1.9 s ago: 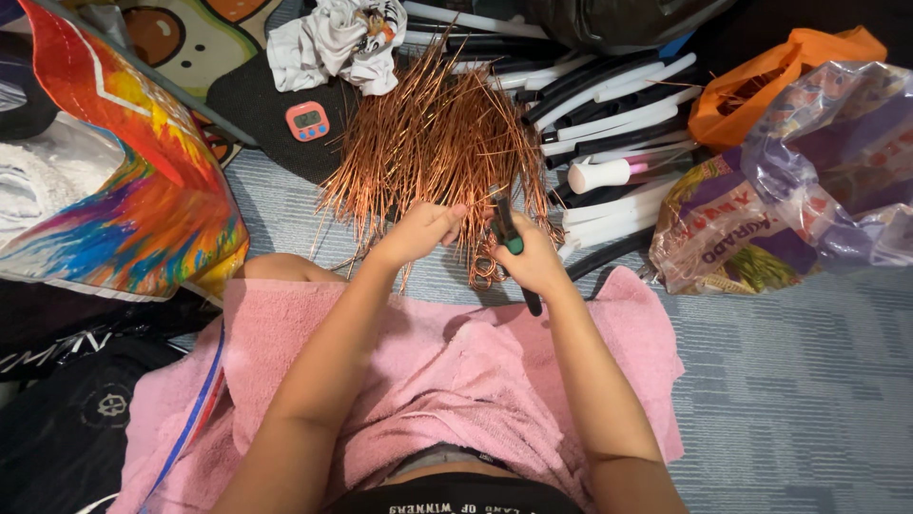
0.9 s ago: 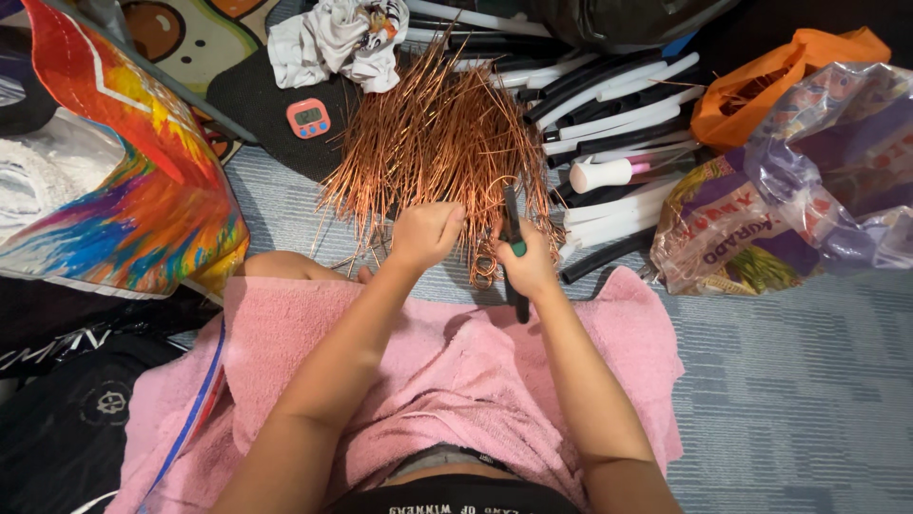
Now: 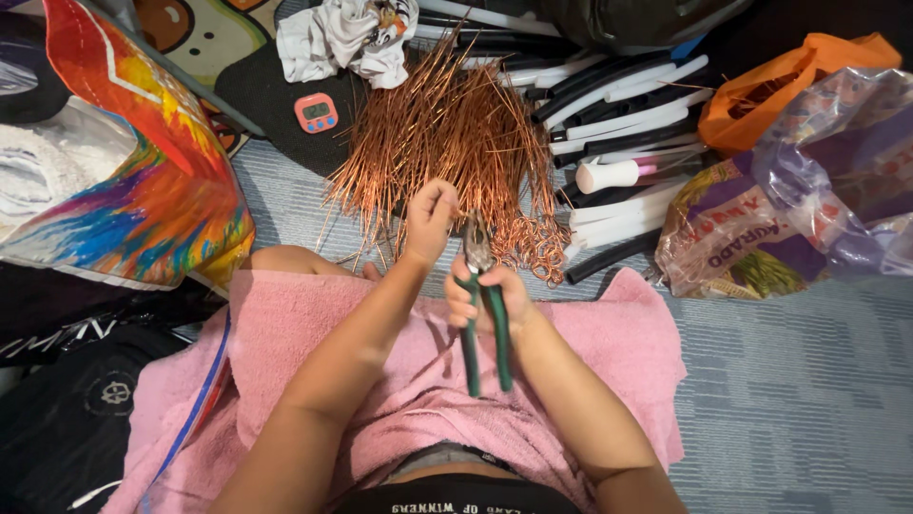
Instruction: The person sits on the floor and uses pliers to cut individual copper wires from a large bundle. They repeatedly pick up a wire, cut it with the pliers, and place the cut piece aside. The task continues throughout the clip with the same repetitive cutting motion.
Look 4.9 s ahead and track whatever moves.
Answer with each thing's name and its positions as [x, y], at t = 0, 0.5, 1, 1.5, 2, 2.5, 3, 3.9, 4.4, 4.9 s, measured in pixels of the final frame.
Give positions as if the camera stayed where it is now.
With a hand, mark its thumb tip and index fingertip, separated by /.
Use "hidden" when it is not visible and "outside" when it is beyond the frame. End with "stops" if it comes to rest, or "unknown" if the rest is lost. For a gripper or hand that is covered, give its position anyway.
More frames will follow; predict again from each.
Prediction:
green-handled pliers: [484, 293] [493, 265] [489, 268] [481, 286] [494, 265] [498, 266] [505, 260] [505, 241] [506, 242] [498, 260]
bent piece of copper wire: [459, 217] [474, 201] [459, 194] [470, 211] [477, 203] [480, 204] [477, 202] [482, 191] [487, 191] [470, 199]
left hand: [450, 191]/[452, 203] [466, 198]/[470, 182] [440, 181]/[461, 182] [447, 185]/[465, 196] [477, 208]/[472, 189] [480, 205]/[476, 157] [471, 207]/[464, 230] [473, 203]/[481, 203] [476, 205]/[468, 231] [447, 186]/[467, 192]
right hand: [484, 277]/[470, 277] [473, 256]/[471, 241] [475, 263]/[472, 253] [478, 264]/[468, 260] [479, 252]/[476, 245] [487, 249]/[471, 235] [490, 252]/[479, 240] [498, 247]/[501, 215] [499, 245]/[503, 228] [485, 256]/[484, 247]

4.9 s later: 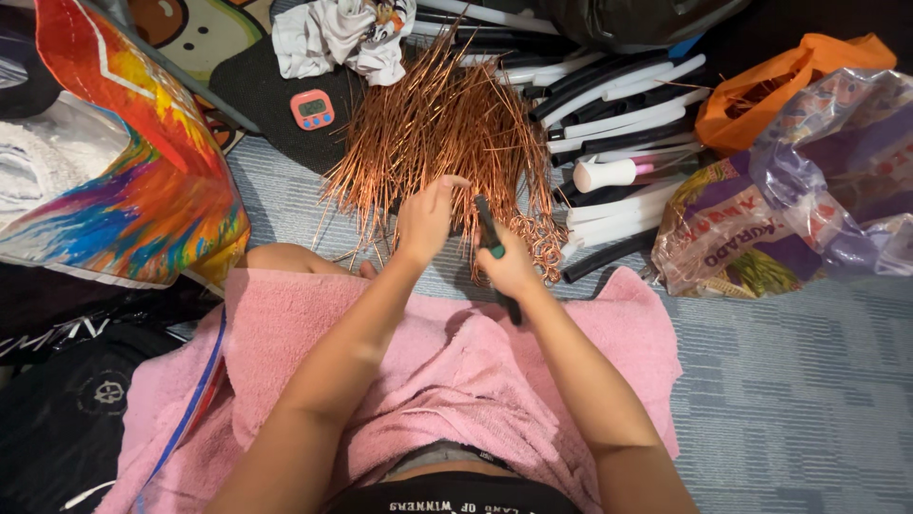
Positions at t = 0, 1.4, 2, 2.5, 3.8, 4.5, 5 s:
green-handled pliers: [496, 256] [484, 268] [480, 267] [483, 263] [453, 275] [470, 267] [494, 246]
bent piece of copper wire: [468, 194] [467, 207] [468, 205] hidden [445, 209] [441, 198] [482, 191]
left hand: [445, 182]/[465, 187] [456, 187]/[457, 175] [436, 174]/[447, 157] [435, 168]/[435, 180] [403, 165]/[462, 178] [422, 164]/[451, 181] [400, 176]/[449, 165]
right hand: [483, 252]/[482, 243] [468, 256]/[465, 250] [464, 256]/[466, 250] [467, 249]/[471, 243] [453, 268]/[437, 253] [454, 258]/[456, 251] [479, 237]/[475, 227]

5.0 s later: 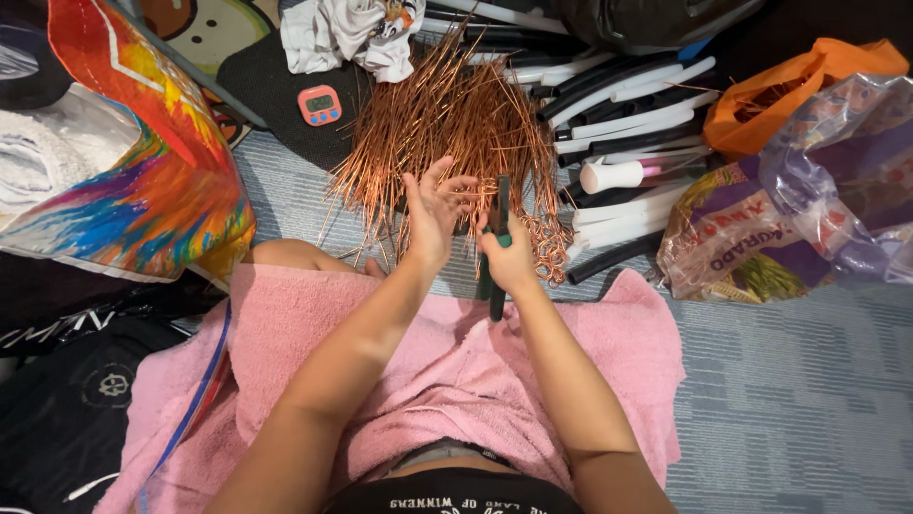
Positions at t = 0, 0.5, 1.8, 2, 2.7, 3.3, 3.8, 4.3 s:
green-handled pliers: [498, 246] [478, 259] [496, 253] [496, 254] [486, 259] [494, 250] [491, 251] [484, 249]
left hand: [405, 173]/[454, 163] [416, 160]/[432, 168] [447, 178]/[504, 209] [450, 175]/[496, 216] [465, 174]/[503, 186] [480, 192]/[488, 153] stops
right hand: [483, 236]/[480, 226] [466, 254]/[468, 240] [478, 256]/[480, 239] [477, 262]/[482, 245] [495, 244]/[479, 225] [482, 245]/[475, 225] [481, 244]/[475, 229] [473, 241]/[466, 229]

